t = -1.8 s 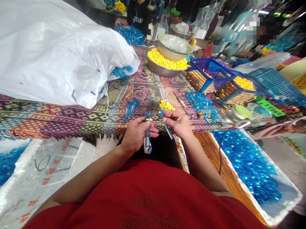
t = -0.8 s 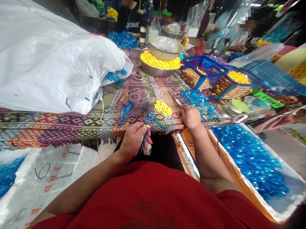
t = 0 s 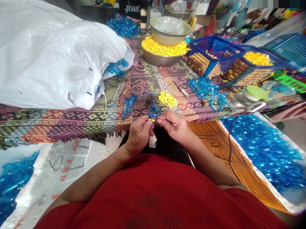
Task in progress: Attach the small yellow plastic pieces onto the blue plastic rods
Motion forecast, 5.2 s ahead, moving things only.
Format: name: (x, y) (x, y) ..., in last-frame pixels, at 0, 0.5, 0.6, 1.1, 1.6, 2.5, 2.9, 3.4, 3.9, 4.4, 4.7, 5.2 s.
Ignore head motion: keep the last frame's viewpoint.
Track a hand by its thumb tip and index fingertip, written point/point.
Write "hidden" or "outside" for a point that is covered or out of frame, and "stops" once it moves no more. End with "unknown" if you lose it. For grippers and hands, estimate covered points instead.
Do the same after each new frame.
translucent blue plastic rod: (151, 120) (144, 113) (140, 125) (145, 126) (144, 123) (150, 120) (151, 120) (150, 122) (150, 124) stops
translucent blue plastic rod: (155, 111) (155, 111) (155, 111) (155, 106) (148, 114) hidden (119, 129) (124, 126) (125, 124) (124, 121) (123, 121) (120, 123)
small yellow plastic piece: (153, 120) (145, 115) (142, 113) (144, 114) (146, 112) (153, 113) (154, 113) (152, 114) stops
left hand: (152, 121)/(154, 127) (146, 116)/(148, 123) (143, 114)/(144, 120) (148, 119)/(147, 116) (148, 118)/(147, 111) (154, 122)/(155, 113) (154, 122)/(156, 113) (153, 122)/(156, 118) (151, 120)/(154, 120) (151, 121)/(155, 121) (151, 121)/(156, 117) (151, 122)/(156, 114)
right hand: (159, 120)/(159, 124) (174, 104)/(174, 108) (187, 99)/(186, 102) (157, 109)/(158, 109) (154, 108)/(153, 104) (155, 115)/(156, 108) (156, 116)/(156, 111) (153, 117)/(155, 117) (152, 117)/(153, 118) (152, 118)/(154, 120) (152, 117)/(154, 118) (153, 117)/(155, 117)

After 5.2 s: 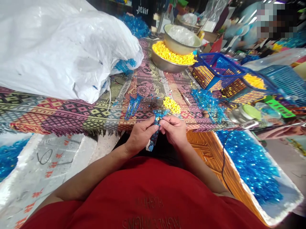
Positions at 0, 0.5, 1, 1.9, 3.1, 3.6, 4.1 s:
translucent blue plastic rod: (155, 128) (156, 127) (156, 128) (153, 129) (159, 119) (145, 115) (150, 123)
translucent blue plastic rod: (157, 128) (159, 129) (158, 127) (154, 129) (160, 119) (146, 115) (151, 123)
small yellow plastic piece: (159, 118) (160, 119) (160, 119) hidden (163, 111) (142, 108) hidden
left hand: (158, 126)/(163, 118) (159, 126)/(163, 118) (159, 127)/(164, 124) (157, 127)/(160, 119) (156, 132)/(157, 133) (152, 111)/(151, 111) (157, 130)/(155, 127)
right hand: (160, 121)/(161, 121) (164, 121)/(163, 121) (162, 123)/(163, 123) (157, 121)/(160, 123) (158, 120)/(159, 124) (147, 131)/(148, 138) (151, 141)/(149, 138)

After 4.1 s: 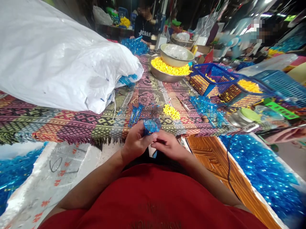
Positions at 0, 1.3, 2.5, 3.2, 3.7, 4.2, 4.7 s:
translucent blue plastic rod: (151, 128) (159, 130) (165, 136) hidden hidden hidden hidden
translucent blue plastic rod: (152, 128) (160, 130) (166, 136) hidden hidden hidden hidden
translucent blue plastic rod: (133, 114) (133, 114) (133, 114) (133, 114) (134, 113) (134, 117) (149, 131)
left hand: (157, 134)/(155, 131) (155, 137)/(154, 132) (164, 140)/(164, 136) unknown
right hand: (152, 145)/(151, 142) (158, 134)/(155, 125) (165, 139)/(161, 134) (185, 115)/(186, 115) (181, 117)/(179, 119) (174, 119)/(173, 119) (169, 120)/(169, 121)

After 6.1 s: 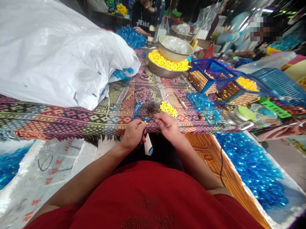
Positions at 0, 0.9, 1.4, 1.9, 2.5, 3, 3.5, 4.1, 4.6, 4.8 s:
translucent blue plastic rod: (143, 129) (135, 128) (141, 122) (145, 119) (147, 120) (148, 123) (148, 122) (149, 122) (148, 130) (149, 130)
small yellow plastic piece: (145, 122) (138, 119) (143, 119) (146, 121) (148, 124) (149, 126) (149, 127) (150, 125) stops
left hand: (145, 124)/(145, 130) (139, 121)/(139, 127) (144, 120)/(144, 127) (145, 121)/(145, 128) (146, 124)/(147, 128) (149, 128)/(147, 135) unknown
right hand: (157, 120)/(153, 119) (154, 112)/(154, 114) (153, 116)/(155, 115) (152, 121)/(151, 120) (153, 123)/(150, 123) (155, 125)/(150, 124) (156, 126)/(151, 125) (155, 124)/(150, 122) (157, 127)/(152, 126) (156, 128)/(153, 127)

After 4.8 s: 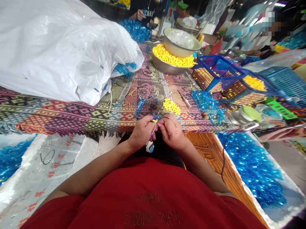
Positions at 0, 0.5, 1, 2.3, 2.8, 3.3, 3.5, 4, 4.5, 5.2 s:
translucent blue plastic rod: (153, 128) (155, 121) (154, 121) (148, 128) (150, 127) (153, 128) (153, 128) (154, 129) (155, 127) (156, 123)
right hand: (160, 125)/(157, 124) (161, 123)/(155, 118) (161, 125)/(154, 119) (155, 124)/(149, 120) (156, 124)/(152, 121) (159, 123)/(157, 126) (160, 124)/(157, 127) (162, 125)/(157, 126) (162, 125)/(158, 125) (164, 125)/(160, 124)

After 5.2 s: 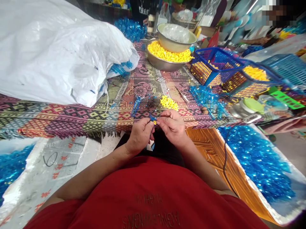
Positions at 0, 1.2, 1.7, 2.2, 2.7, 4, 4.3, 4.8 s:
translucent blue plastic rod: (152, 120) (151, 120) (151, 121) (148, 121) (148, 124) (146, 129) (147, 128) (150, 125)
left hand: (153, 123)/(154, 130) (153, 123)/(154, 126) (152, 125)/(154, 128) (154, 123)/(151, 118) (155, 128)/(153, 123) (153, 127)/(151, 123) (154, 128)/(152, 123) (154, 129)/(154, 124)
right hand: (160, 122)/(155, 122) (155, 121)/(155, 123) (158, 122)/(157, 124) (156, 124)/(155, 127) (154, 126)/(155, 124) (154, 126)/(151, 127) (158, 124)/(155, 127) (160, 123)/(157, 124)

